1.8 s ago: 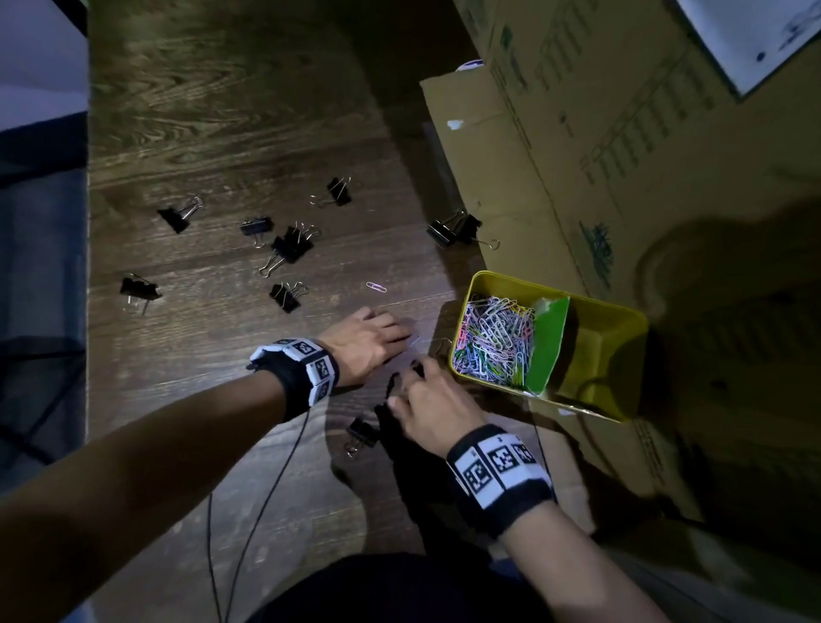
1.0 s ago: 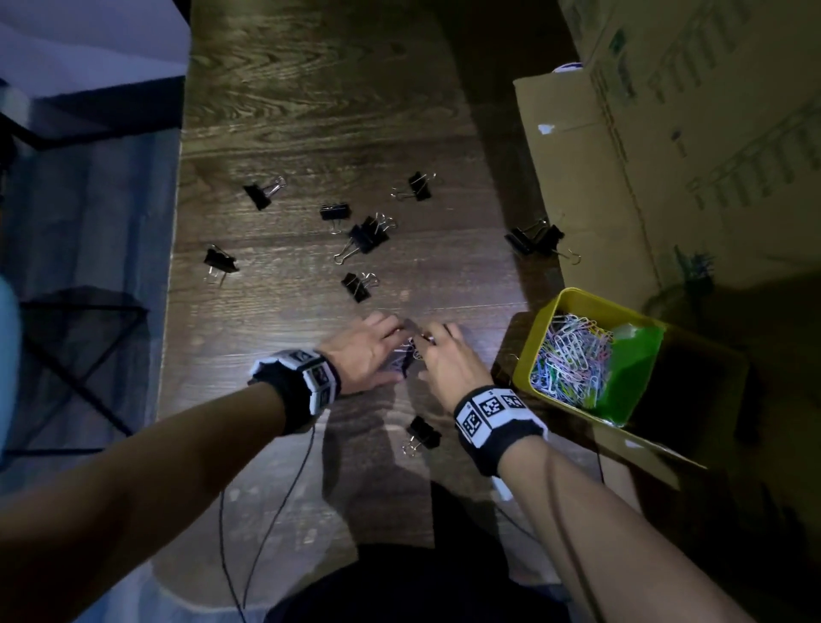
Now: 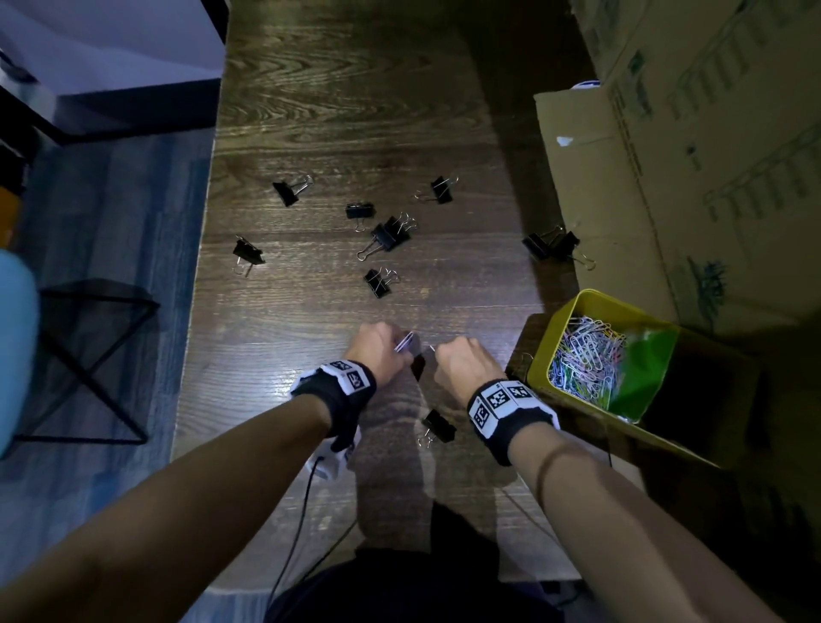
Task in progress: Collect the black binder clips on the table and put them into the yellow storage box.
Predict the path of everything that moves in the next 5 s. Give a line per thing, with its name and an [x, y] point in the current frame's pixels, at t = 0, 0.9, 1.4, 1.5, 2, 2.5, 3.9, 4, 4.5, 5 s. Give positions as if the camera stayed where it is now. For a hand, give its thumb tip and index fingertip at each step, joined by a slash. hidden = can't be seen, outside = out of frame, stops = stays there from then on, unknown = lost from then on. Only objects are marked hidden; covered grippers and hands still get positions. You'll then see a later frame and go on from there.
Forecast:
small bunch of paper clips: [407, 342] [637, 333] hidden hidden hidden hidden hidden hidden hidden hidden
black binder clip: [564, 245] [564, 245] [564, 245] [564, 245] [564, 245] [564, 245] [564, 245] [564, 245] [514, 232] [495, 227]
left hand: [409, 353]/[403, 349] [625, 343]/[624, 341] [508, 393]/[516, 369] [472, 440]/[482, 404] [409, 332]/[424, 306] [272, 218]/[232, 189] [410, 311]/[422, 301] [403, 288]/[414, 273] [409, 298]/[408, 267] [406, 285]/[407, 270]
right hand: [454, 362]/[447, 361] [632, 345]/[634, 350] [561, 360]/[548, 341] [515, 394]/[501, 366] [424, 356]/[445, 323] [508, 210]/[557, 203] [450, 284]/[445, 279] [461, 255]/[467, 263] [513, 196]/[518, 180] [471, 219]/[479, 233]

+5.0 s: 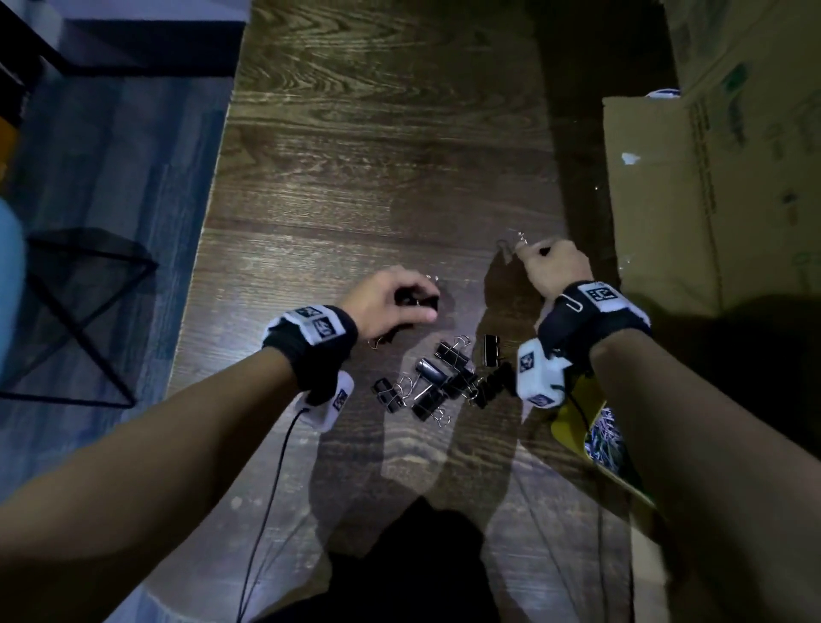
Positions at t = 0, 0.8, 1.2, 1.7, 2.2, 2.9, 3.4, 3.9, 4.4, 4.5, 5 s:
large black binder clip: [434, 372] [434, 372] [434, 372] [434, 373] [435, 373] [427, 352] [428, 332] [680, 448] [709, 492] [709, 493] hidden
black binder clip: [539, 251] [776, 465] hidden hidden hidden hidden hidden hidden hidden hidden hidden
handful of black binder clips: [416, 299] [768, 495] hidden hidden hidden hidden hidden hidden hidden hidden hidden
handful of black binder clips: hidden hidden hidden hidden [481, 355] [471, 382] [501, 368] [799, 484] [763, 492] [753, 487] hidden
left hand: [434, 313]/[436, 294] [803, 470]/[791, 478] outside/[804, 458] [617, 357]/[636, 345] [443, 399]/[436, 321] [439, 379]/[441, 354] [434, 329]/[435, 322] [714, 442]/[726, 437] [728, 535]/[725, 501] [714, 519]/[728, 490] [639, 428]/[652, 421]
right hand: [516, 241]/[520, 256] [791, 479]/[796, 453] [781, 481]/outside [719, 435]/[732, 396] [485, 416]/[468, 334] [472, 395]/[468, 368] [482, 375]/[489, 358] [756, 461]/[781, 445] [738, 484]/[740, 457] [741, 484]/[741, 450] [711, 443]/[730, 427]

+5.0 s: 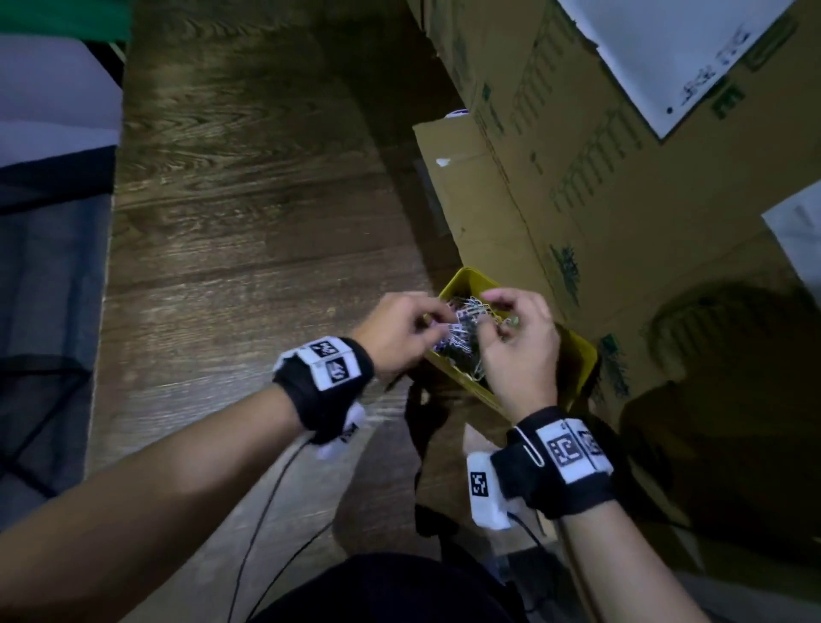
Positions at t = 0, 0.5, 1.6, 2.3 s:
handful of black binder clips: hidden [295, 368] [340, 353] hidden
handful of black binder clips: hidden [319, 379] [393, 340] hidden
left hand: [447, 329]/[457, 323] [297, 394]/[303, 357] [335, 342]/[345, 327] [530, 350]/[532, 358]
right hand: [483, 318]/[478, 299] [318, 413]/[311, 369] [387, 350]/[400, 314] [567, 324]/[562, 320]

